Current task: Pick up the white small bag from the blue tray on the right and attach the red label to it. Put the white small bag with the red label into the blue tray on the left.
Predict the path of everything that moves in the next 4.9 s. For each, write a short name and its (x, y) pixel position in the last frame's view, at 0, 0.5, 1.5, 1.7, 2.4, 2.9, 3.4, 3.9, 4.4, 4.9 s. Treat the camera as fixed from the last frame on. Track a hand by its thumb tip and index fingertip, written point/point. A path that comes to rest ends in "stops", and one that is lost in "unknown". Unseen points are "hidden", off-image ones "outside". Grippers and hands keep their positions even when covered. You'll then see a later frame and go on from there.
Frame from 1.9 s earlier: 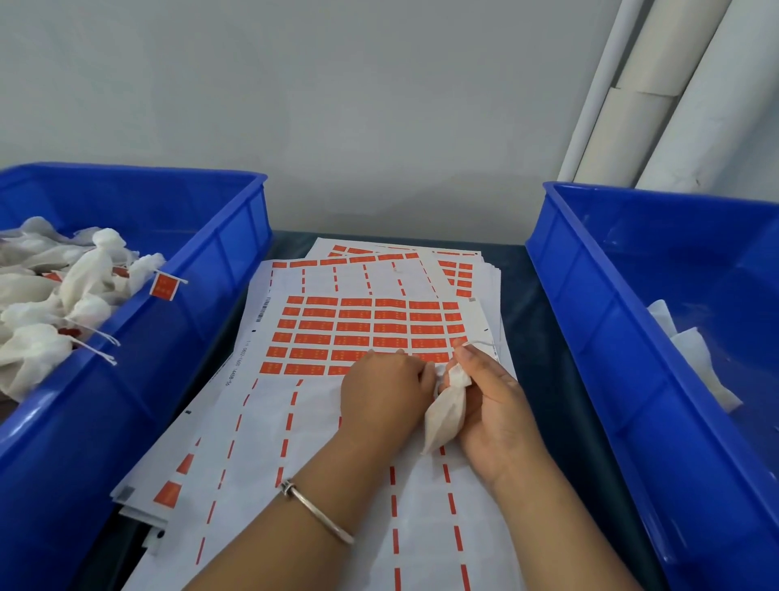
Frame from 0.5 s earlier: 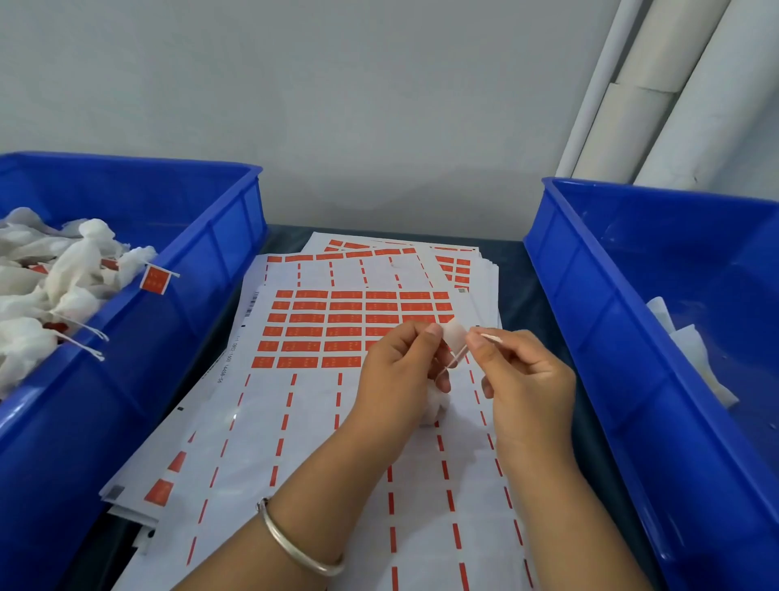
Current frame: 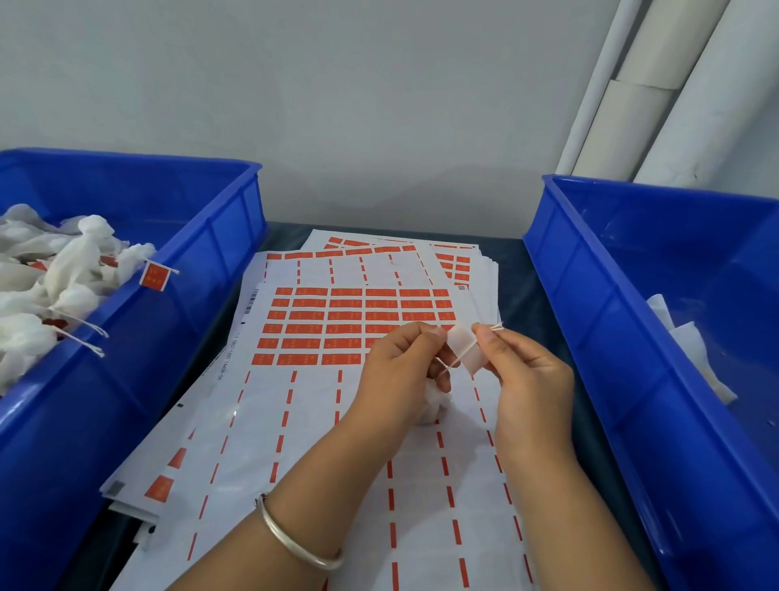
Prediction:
small white drawstring bag: (430, 403) (432, 403) (437, 402) (424, 399) (426, 406) (435, 400) (403, 377) (154, 190) outside hidden
red label: (466, 347) (479, 359) (467, 352) (453, 339) (454, 346) (477, 331) (455, 336) (190, 167) (19, 225) hidden
left hand: (439, 320)/(460, 336) (472, 339)/(479, 352) (466, 335)/(470, 333) (449, 324)/(454, 322) (446, 334)/(449, 338) (470, 341)/(467, 343) (430, 331)/(430, 328) (157, 118)/(146, 103) outside/(3, 200) outside/(37, 220)
right hand: (476, 324)/(472, 329) (485, 326)/(477, 322) (473, 326)/(461, 316) (448, 337)/(465, 305) (452, 336)/(482, 311) (475, 332)/(496, 309) (455, 340)/(458, 324) (412, 371)/(411, 355) (386, 407)/(386, 383) (385, 402)/(380, 387)

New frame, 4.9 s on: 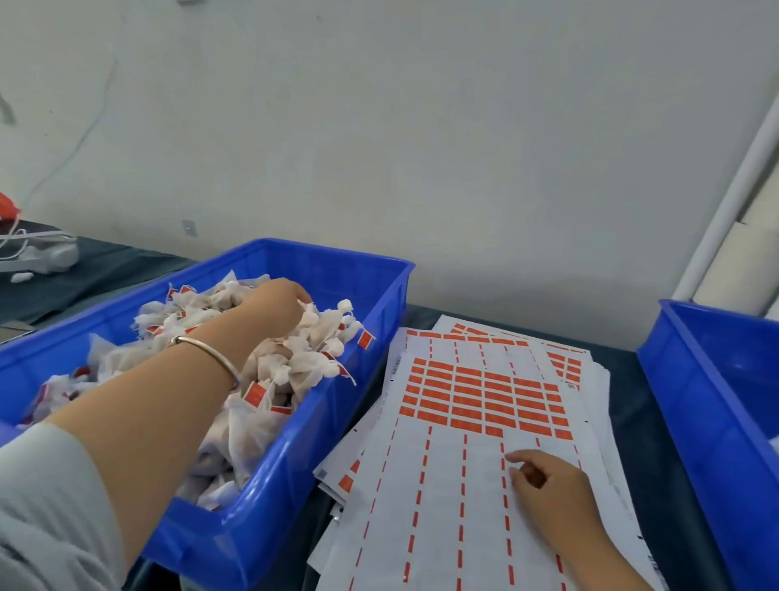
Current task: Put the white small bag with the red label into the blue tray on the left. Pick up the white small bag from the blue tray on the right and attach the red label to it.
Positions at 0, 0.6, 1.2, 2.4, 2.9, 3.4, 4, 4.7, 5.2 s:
small white drawstring bag: hidden hidden outside (586, 378) (531, 445) (537, 447) (541, 467) (519, 484) (570, 456)
left hand: (289, 301)/(307, 295) (517, 446)/(530, 438) (529, 488)/(522, 453) (534, 439)/(515, 404) (501, 424)/(500, 412) (507, 453)/(521, 441) (503, 410)/(511, 420) (455, 384)/(462, 389) (492, 429)/(488, 419)
right hand: (504, 468)/(501, 454) (690, 396)/(677, 416) (775, 490)/outside (610, 354)/(603, 358) (551, 418)/(539, 413) (522, 433)/(523, 420) (519, 442)/(520, 440) (484, 466)/(490, 465) (570, 424)/(550, 418)

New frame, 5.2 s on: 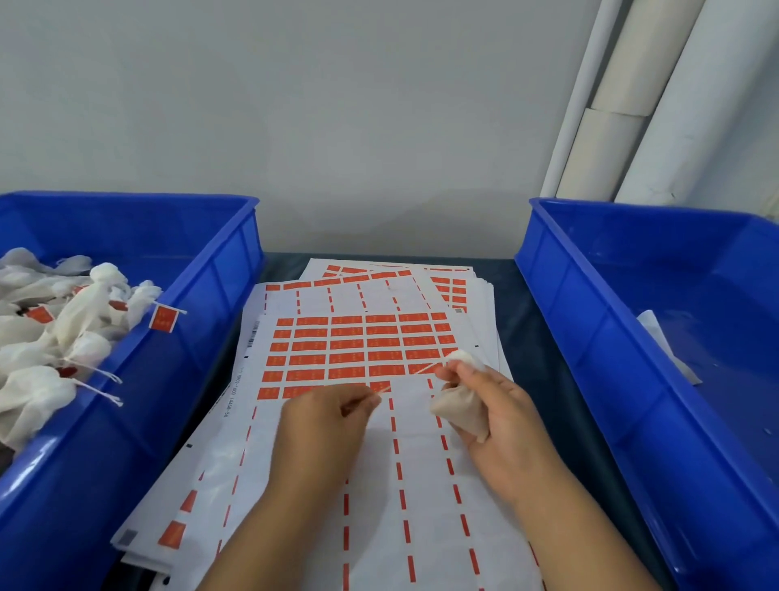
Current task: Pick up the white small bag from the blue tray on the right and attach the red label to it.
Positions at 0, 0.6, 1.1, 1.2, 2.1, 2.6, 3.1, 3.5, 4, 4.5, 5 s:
small white drawstring bag: (463, 400) (432, 401) (407, 429) (409, 431) (427, 415) (424, 413) (428, 421) (425, 426) (429, 423) (421, 433) (425, 446)
left hand: (374, 391)/(369, 378) (407, 406)/(424, 395) (394, 392)/(411, 397) (393, 392)/(407, 394) (401, 393)/(411, 401) (403, 389)/(408, 395) (420, 406)/(425, 398) (418, 404)/(417, 384) (415, 403)/(409, 411) (389, 389)/(398, 381) (367, 379)/(372, 367)
right hand: (456, 366)/(435, 362) (408, 393)/(402, 394) (384, 432)/(391, 443) (382, 435)/(393, 446) (411, 403)/(415, 391) (417, 392)/(405, 387) (417, 388)/(408, 391) (411, 395)/(404, 394) (416, 390)/(406, 389) (405, 404)/(404, 391) (408, 411)/(406, 391)

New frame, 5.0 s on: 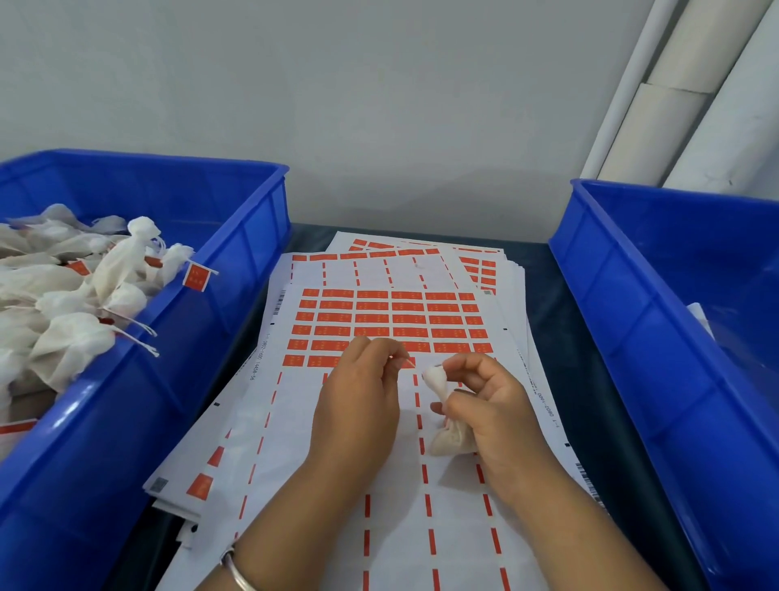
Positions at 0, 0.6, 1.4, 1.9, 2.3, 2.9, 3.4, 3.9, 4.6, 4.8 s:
small white drawstring bag: (450, 423) (446, 437) (442, 445) (466, 418) stops
left hand: (394, 352)/(400, 341) (368, 342)/(370, 326) (410, 345)/(413, 338) (408, 334)/(411, 318) (407, 355)/(407, 339) (412, 372)/(407, 342) (411, 372)/(408, 343) (413, 370)/(409, 349) (415, 364)/(408, 354) (414, 362)/(407, 355)
right hand: (434, 387)/(435, 367) (420, 403)/(414, 368) (422, 358)/(416, 359) (450, 336)/(431, 338) (459, 337)/(445, 330) (456, 341)/(443, 335) stops

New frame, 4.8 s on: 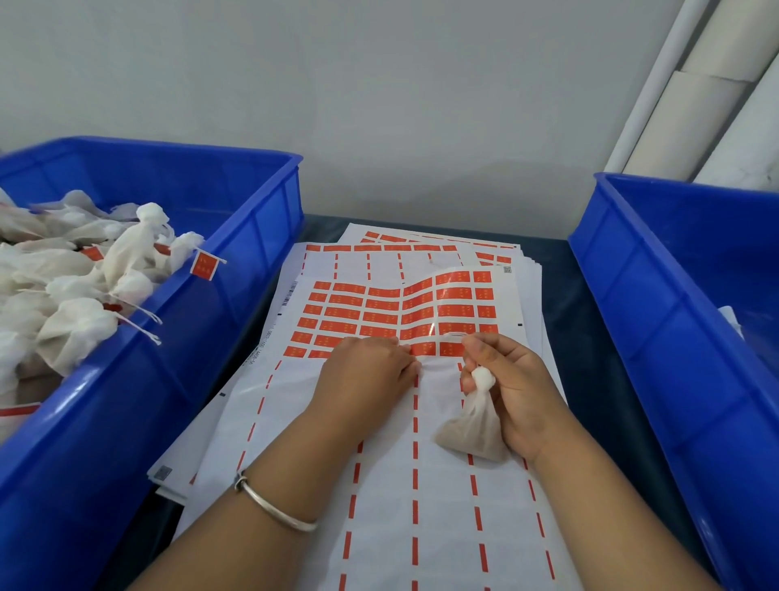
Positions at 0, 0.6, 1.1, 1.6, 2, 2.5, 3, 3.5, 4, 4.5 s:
small white drawstring bag: (475, 423) (475, 423) (473, 423) (475, 423) (472, 417) (434, 391) (426, 410) (416, 422) (401, 430) (397, 423)
red label: hidden hidden hidden hidden hidden (377, 350) (418, 321) (441, 336) (449, 351) (449, 352)
left hand: (422, 358)/(416, 350) (424, 359)/(419, 353) (423, 359)/(414, 357) (415, 348)/(410, 353) (389, 334)/(382, 337) (371, 323)/(376, 333) (402, 310)/(415, 319) (428, 322)/(440, 336) (430, 318)/(447, 341) (423, 314)/(445, 325)
right hand: (463, 340)/(451, 333) (463, 340)/(450, 334) (463, 339)/(450, 330) (466, 337)/(454, 330) (477, 333)/(465, 324) (466, 340)/(446, 336) (429, 352)/(426, 363) (465, 336)/(454, 331) (458, 333)/(456, 343) (455, 332)/(454, 334)

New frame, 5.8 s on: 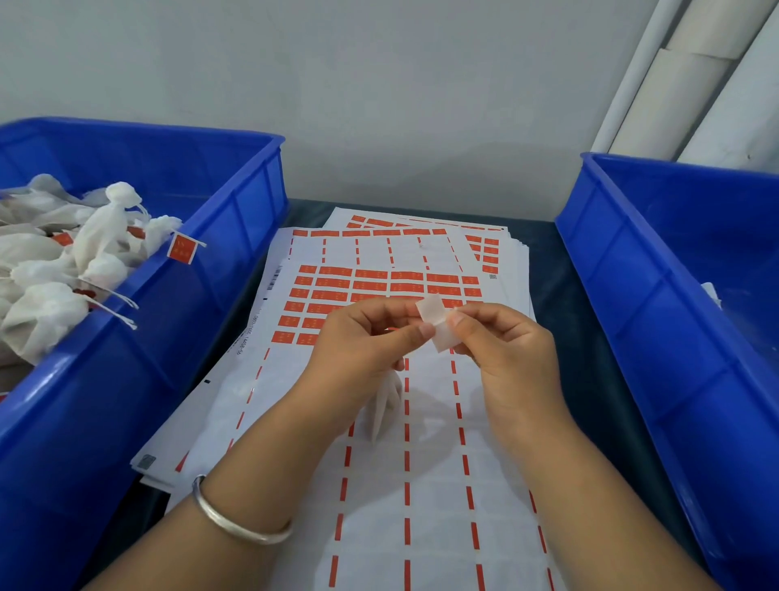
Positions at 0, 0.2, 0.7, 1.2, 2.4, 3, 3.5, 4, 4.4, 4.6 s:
small white drawstring bag: (386, 401) (384, 400) (385, 401) (375, 412) (380, 405) (380, 409) (393, 400) (391, 402) (414, 398) (423, 364)
red label: (438, 323) (435, 325) (438, 328) (441, 323) (433, 314) (425, 314) (427, 326) (435, 313) (465, 307) (454, 309)
left hand: (433, 323)/(435, 315) (429, 325)/(432, 317) (427, 321)/(435, 313) (450, 350)/(439, 331) (442, 319)/(445, 321) (434, 316)/(433, 328) (428, 311)/(429, 311) (433, 315)/(432, 295) (445, 357)/(431, 353) (435, 332)/(427, 335)
right hand: (447, 305)/(452, 302) (457, 300)/(446, 304) (449, 304)/(445, 311) (453, 308)/(443, 293) (445, 313)/(441, 300) (434, 312)/(430, 315) (428, 318)/(423, 340) (446, 308)/(440, 324) (476, 305)/(464, 318) (467, 310)/(456, 317)

